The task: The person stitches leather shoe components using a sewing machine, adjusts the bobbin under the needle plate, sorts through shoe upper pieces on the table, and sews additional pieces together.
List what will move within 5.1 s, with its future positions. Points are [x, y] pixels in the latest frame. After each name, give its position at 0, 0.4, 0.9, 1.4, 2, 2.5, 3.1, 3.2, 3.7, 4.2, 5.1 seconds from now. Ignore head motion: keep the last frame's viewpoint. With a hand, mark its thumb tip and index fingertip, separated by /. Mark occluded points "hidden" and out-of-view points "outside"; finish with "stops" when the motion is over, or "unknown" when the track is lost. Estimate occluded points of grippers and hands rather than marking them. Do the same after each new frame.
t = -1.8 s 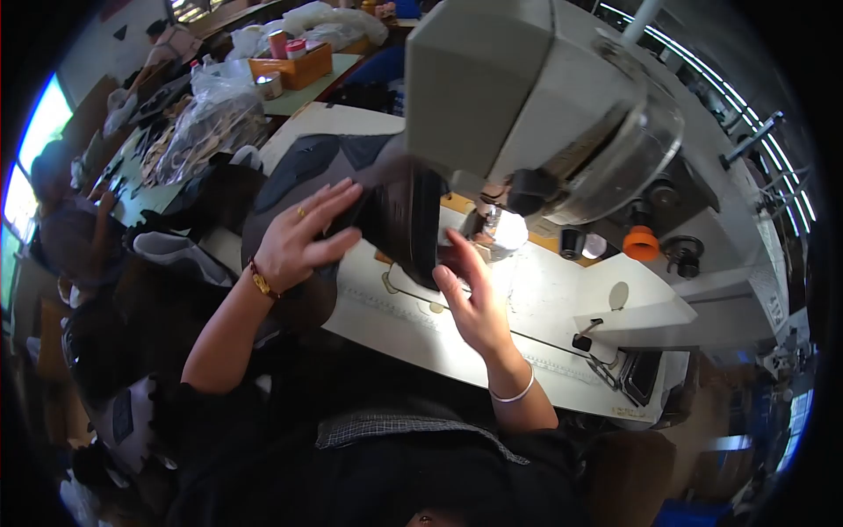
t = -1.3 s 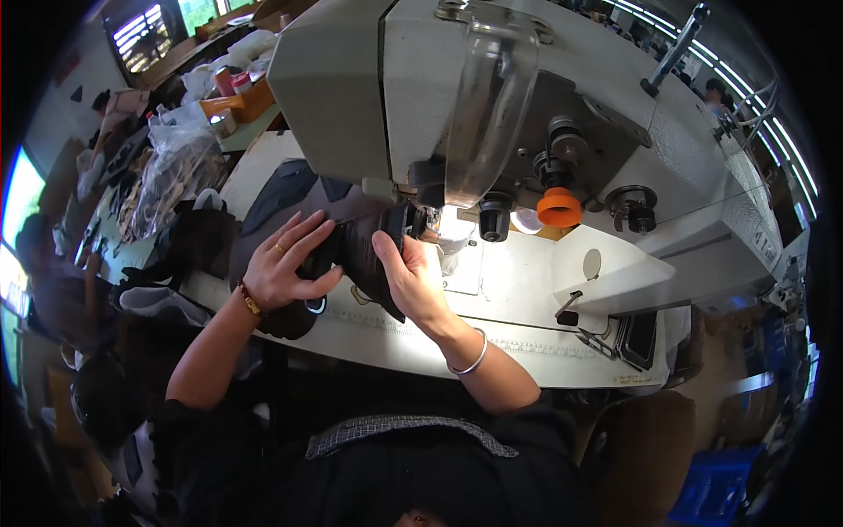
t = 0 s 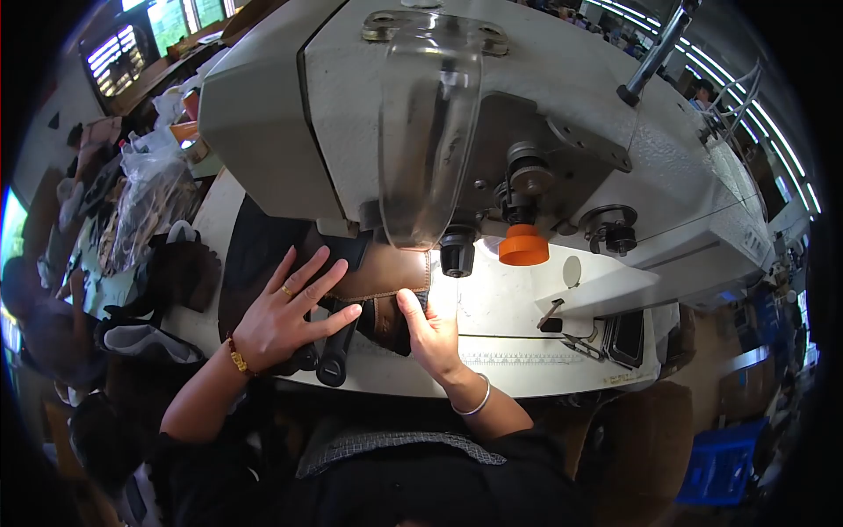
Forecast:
brown and black boot upper with straps: [329, 279] [328, 278] [322, 275] [322, 280] [318, 279] [317, 273] [313, 276] [314, 274] [308, 276] [277, 303] [233, 321]
left hand: [308, 312]/[357, 309] [306, 309]/[356, 307] [307, 308]/[355, 305] [302, 300]/[355, 288] [312, 289]/[353, 269] [307, 276]/[350, 257] [307, 272]/[350, 254] [307, 276]/[349, 256] [286, 282]/[335, 249] [262, 306]/[302, 263] [192, 341]/[196, 321]
right hand: [401, 290]/[390, 299] [400, 292]/[390, 301] [399, 290]/[389, 299] [383, 307]/[376, 307] [384, 298]/[371, 291] [384, 289]/[373, 277] [387, 278]/[375, 272] [388, 279]/[376, 272] [399, 261]/[375, 262] [385, 273]/[350, 280] [296, 365]/[305, 350]

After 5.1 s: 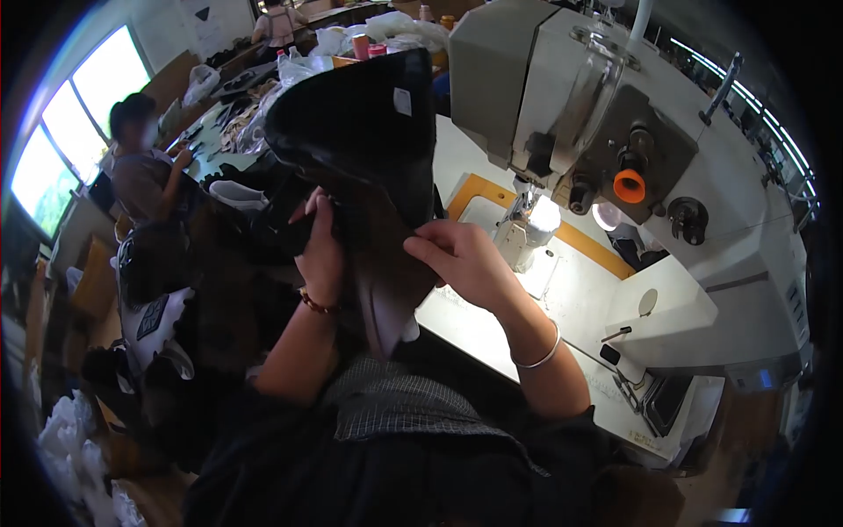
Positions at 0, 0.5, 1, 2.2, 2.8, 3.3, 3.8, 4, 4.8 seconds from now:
brown and black boot upper with straps: [369, 198] [380, 251] [381, 251] outside hidden hidden hidden hidden hidden
black boot upper with grey toe panel: [154, 292] [154, 292] [154, 292] [154, 292] [154, 292] [154, 292] [154, 292] [155, 288] [322, 77]
left hand: [318, 201]/[328, 190] [337, 243]/[341, 224] [330, 243]/[344, 226] [462, 327]/[466, 304] [355, 250]/[345, 230] [288, 154]/[283, 153] [169, 307]/[145, 241] [149, 359]/[124, 311] [307, 77]/[317, 54]
right hand: [411, 248]/[418, 248] [423, 279]/[415, 276] [423, 275]/[411, 275] outside [498, 377]/[487, 371] [459, 343]/[450, 341] stops

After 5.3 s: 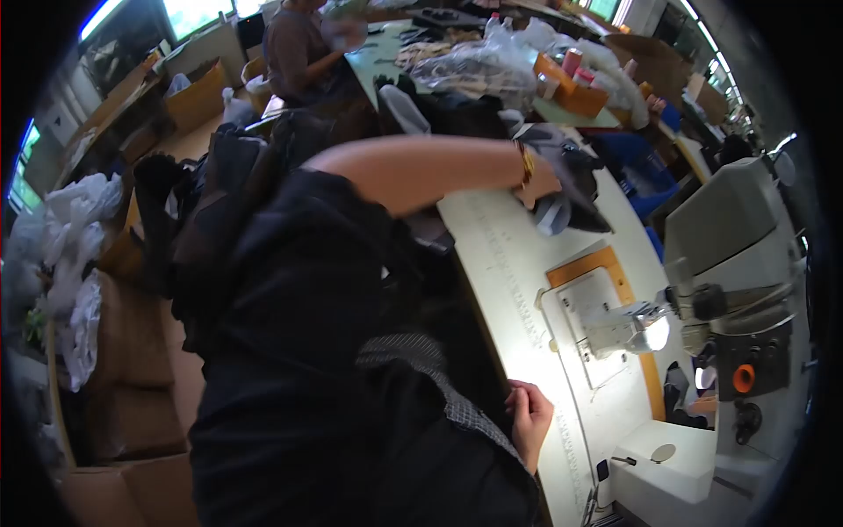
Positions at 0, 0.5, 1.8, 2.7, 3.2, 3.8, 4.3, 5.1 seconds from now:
brown and black boot upper with ribbed panel: hidden [317, 193] [225, 57] [310, 104] [315, 120] [374, 95] [558, 235] [602, 243]
dark leather boot upper: hidden [398, 238] [366, 174] hidden hidden hidden hidden hidden
left hand: [525, 207]/[554, 189] [294, 251]/[328, 223] [156, 31]/[149, 32] [256, 49]/[259, 37] [262, 74]/[264, 65] [332, 36]/[338, 28] [569, 112]/[558, 123] [540, 253]/[553, 214]
right hand: [518, 390]/[510, 384] [449, 353]/[449, 342] [341, 191]/[350, 200] [364, 310]/[359, 300] [359, 326]/[359, 325] [349, 335]/[357, 327] [542, 271]/[600, 232] [572, 286]/[627, 285]

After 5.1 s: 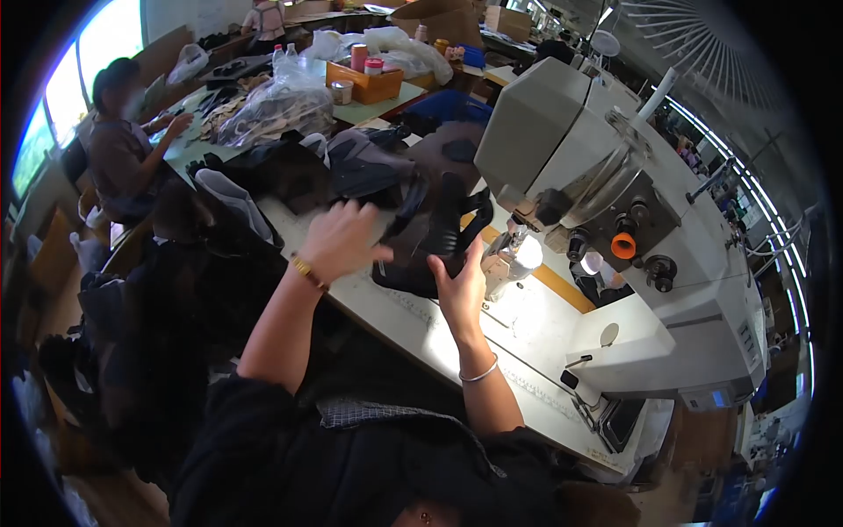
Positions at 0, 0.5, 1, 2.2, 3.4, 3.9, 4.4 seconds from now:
brown and black boot upper with ribbed panel: [435, 211] [435, 210] [466, 223] [477, 248] [475, 246] [478, 241] [480, 239]
left hand: [383, 252]/[378, 213] [420, 213]/[416, 174] [466, 192]/[478, 179] [488, 260]/[499, 250] [464, 257]/[485, 253] [463, 259]/[490, 251] [482, 264]/[495, 252]
right hand: [429, 261]/[478, 231] [454, 224]/[461, 226] [557, 262]/[555, 264] [543, 266]/[538, 264] [542, 270]/[536, 260] [532, 282]/[529, 265] [491, 289]/[495, 287]

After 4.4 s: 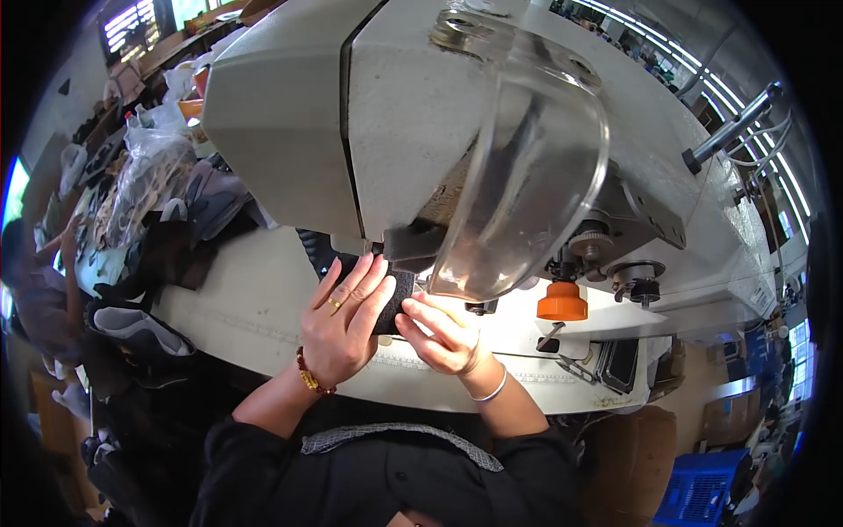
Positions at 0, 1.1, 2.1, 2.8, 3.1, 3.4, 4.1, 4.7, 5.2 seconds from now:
black boot upper with grey toe panel: [217, 200] [217, 200] [217, 200] [217, 200] [217, 200] [231, 156] [220, 190] stops
brown and black boot upper with ribbed panel: [362, 274] [362, 266] [308, 247] [303, 221] [302, 219] [289, 261] [298, 293] [294, 294] [338, 325]
left hand: [375, 309]/[385, 286] [356, 271]/[373, 257] [380, 288]/[381, 250] [216, 219]/[212, 197] [245, 151]/[254, 140] [182, 153]/[207, 148] [383, 314]/[384, 269] [394, 298]/[384, 276] [309, 448]/[324, 414]
right hand: [404, 323]/[404, 327] [417, 291]/[416, 282] [344, 314]/[345, 288] [348, 304]/[345, 288] [353, 310]/[350, 284] [359, 320]/[358, 299] [355, 343]/[353, 339] [370, 328]/[366, 326] [405, 330]/[389, 318]

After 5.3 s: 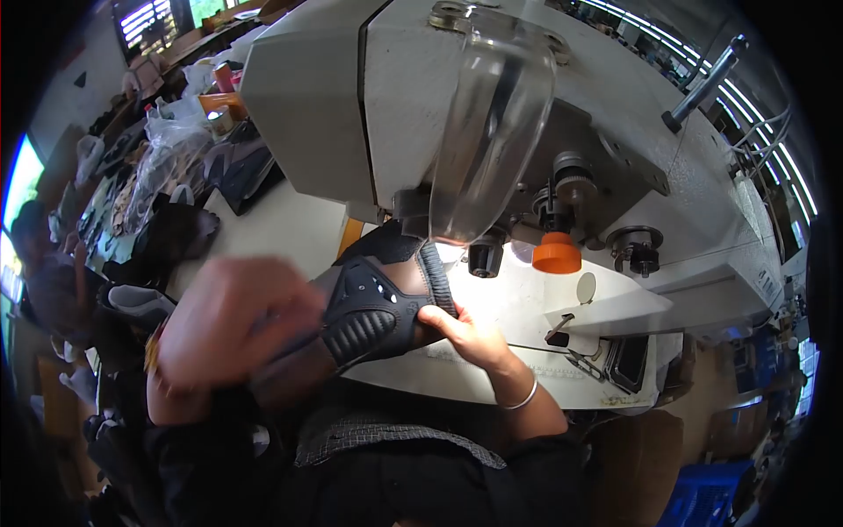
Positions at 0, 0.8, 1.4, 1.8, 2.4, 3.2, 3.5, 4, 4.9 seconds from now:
brown and black boot upper with ribbed panel: [353, 314] [378, 338] [344, 286] [331, 271] [353, 279] [345, 286] [344, 279] [341, 277] [355, 266]
left hand: [313, 327]/[317, 302] [399, 248]/[400, 240] [375, 223]/[382, 206] [374, 215]/[382, 190] [345, 330]/[355, 234] [350, 307]/[372, 276] [348, 295]/[374, 261] [349, 281]/[378, 244] [339, 266]/[364, 247]
right hand: [419, 310]/[405, 299] [452, 293]/[447, 257] [409, 295]/[409, 296] [401, 296]/[403, 280] [407, 308]/[411, 316] [418, 314]/[413, 315] [415, 306]/[406, 305] [421, 307]/[418, 289] [454, 295]/[454, 275]

